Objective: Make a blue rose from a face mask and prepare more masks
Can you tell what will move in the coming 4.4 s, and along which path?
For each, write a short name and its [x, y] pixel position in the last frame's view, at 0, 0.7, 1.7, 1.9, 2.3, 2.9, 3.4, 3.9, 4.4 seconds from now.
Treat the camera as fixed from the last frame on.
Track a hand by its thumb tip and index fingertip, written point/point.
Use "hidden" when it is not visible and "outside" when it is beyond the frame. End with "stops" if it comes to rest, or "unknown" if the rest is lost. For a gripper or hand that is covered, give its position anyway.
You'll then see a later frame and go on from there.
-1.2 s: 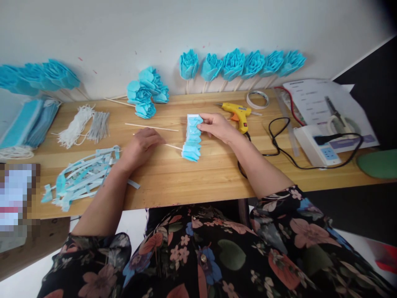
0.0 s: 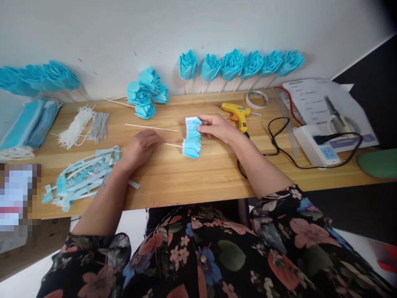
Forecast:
left hand: [158, 140]/[164, 143] [158, 140]/[163, 143] [159, 141]/[163, 144] [159, 142]/[163, 145] [163, 145]/[164, 147] [167, 135]/[170, 131] [184, 127]/[183, 128] [184, 126]/[184, 128] [185, 129]/[186, 131]
right hand: [195, 129]/[197, 129] [194, 132]/[186, 123] [192, 136]/[187, 131] [191, 136]/[187, 131] [191, 133]/[191, 133] [193, 133]/[194, 134] [192, 133]/[192, 132] [194, 128]/[195, 130] [193, 128]/[195, 130]

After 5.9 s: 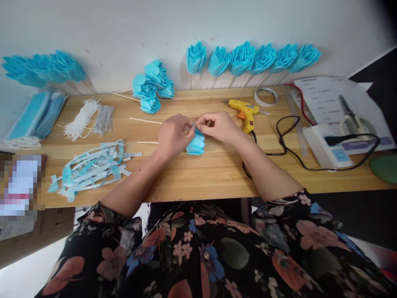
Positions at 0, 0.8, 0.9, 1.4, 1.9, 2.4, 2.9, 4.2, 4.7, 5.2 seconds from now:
left hand: [192, 128]/[191, 130] [191, 129]/[190, 130] [190, 129]/[190, 130] [188, 130]/[190, 130] [185, 128]/[186, 130] [151, 119]/[153, 122] unknown
right hand: [195, 128]/[197, 130] [196, 128]/[195, 130] [196, 128]/[195, 130] [196, 129]/[195, 130] [199, 126]/[199, 128] [200, 122]/[202, 125] [199, 123]/[200, 124] [198, 122]/[201, 129] [204, 126]/[202, 133] [203, 131]/[196, 131]

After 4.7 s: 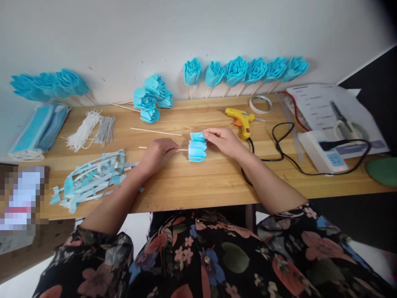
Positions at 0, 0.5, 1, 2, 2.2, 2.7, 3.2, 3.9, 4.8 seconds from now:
left hand: [179, 149]/[179, 153] [178, 149]/[179, 153] [178, 148]/[178, 152] [182, 149]/[186, 140] [185, 145]/[190, 141] [187, 144]/[191, 142] [189, 143]/[191, 145] [191, 145]/[191, 147] [188, 142]/[188, 145]
right hand: [202, 135]/[201, 141] [202, 139]/[195, 139] [201, 142]/[194, 141] [203, 150]/[193, 145] [203, 150]/[193, 144] [206, 150]/[193, 141] [201, 149]/[193, 147] [202, 146]/[201, 149] [203, 144]/[201, 135]

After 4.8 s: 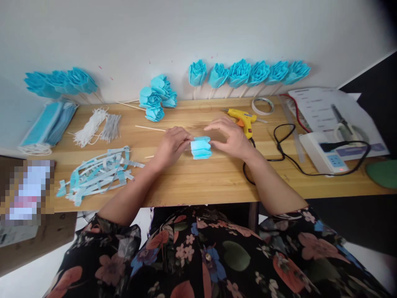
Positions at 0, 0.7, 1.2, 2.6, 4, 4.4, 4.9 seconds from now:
blue mask rose on a stick: [201, 148] [172, 135] [155, 134] [182, 145] [146, 99] [148, 98] [154, 99]
thin wooden stick: [154, 129] [154, 129] [154, 129] [154, 129] [170, 140] [183, 141] [302, 105]
left hand: [192, 140]/[192, 143] [165, 123]/[164, 123] [149, 112]/[162, 124] [186, 170]/[181, 121] [145, 115]/[150, 115] [148, 115]/[151, 119] [151, 116]/[152, 125]
right hand: [207, 142]/[205, 133] [211, 140]/[204, 121] [200, 140]/[194, 123] [193, 145]/[191, 148] [190, 137]/[191, 138] [211, 147]/[210, 149] [303, 139]/[298, 132]

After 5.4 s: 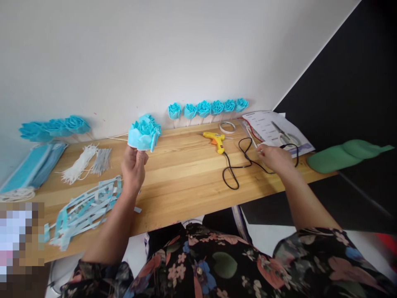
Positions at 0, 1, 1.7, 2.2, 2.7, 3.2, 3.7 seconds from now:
blue mask rose on a stick: [145, 133] [166, 156] [169, 163] [159, 152] [165, 149] [166, 156] [162, 165]
thin wooden stick: [251, 137] [240, 144] stops
left hand: [144, 146]/[144, 155] [163, 161]/[166, 160] [172, 164]/[170, 166] [166, 158]/[163, 155] [166, 160]/[168, 159] [168, 193]/[132, 136] [173, 181]/[143, 139]
right hand: [262, 153]/[260, 152] [167, 176]/[163, 123] [160, 179]/[158, 144] [172, 155]/[161, 146] [170, 157]/[170, 162] [170, 158]/[168, 161] [169, 161]/[165, 161]

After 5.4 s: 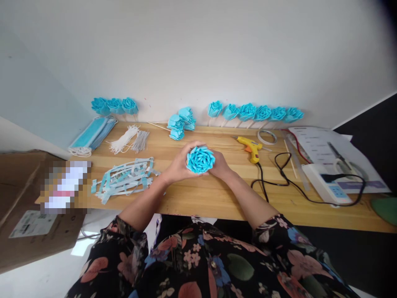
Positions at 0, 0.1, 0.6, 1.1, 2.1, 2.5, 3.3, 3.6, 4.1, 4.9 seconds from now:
blue mask rose on a stick: [200, 160] [202, 160] [201, 160] [206, 154] [206, 159] [197, 145] [200, 145] [195, 146] [200, 145] [203, 147]
left hand: [207, 180]/[204, 146] [206, 179]/[204, 144] [207, 177]/[206, 149] [193, 169]/[202, 134] [205, 160]/[202, 159] [189, 143]/[192, 146] [190, 145]/[193, 149] [189, 145]/[193, 147] [193, 146]/[196, 148] [190, 147]/[196, 148]
right hand: [199, 159]/[196, 160] [199, 159]/[196, 159] [199, 157]/[194, 155] [198, 156]/[198, 157] [196, 157]/[193, 155] [220, 141]/[214, 132] [204, 156]/[205, 155] [206, 164]/[205, 150] [199, 159]/[204, 152] [210, 159]/[211, 150]

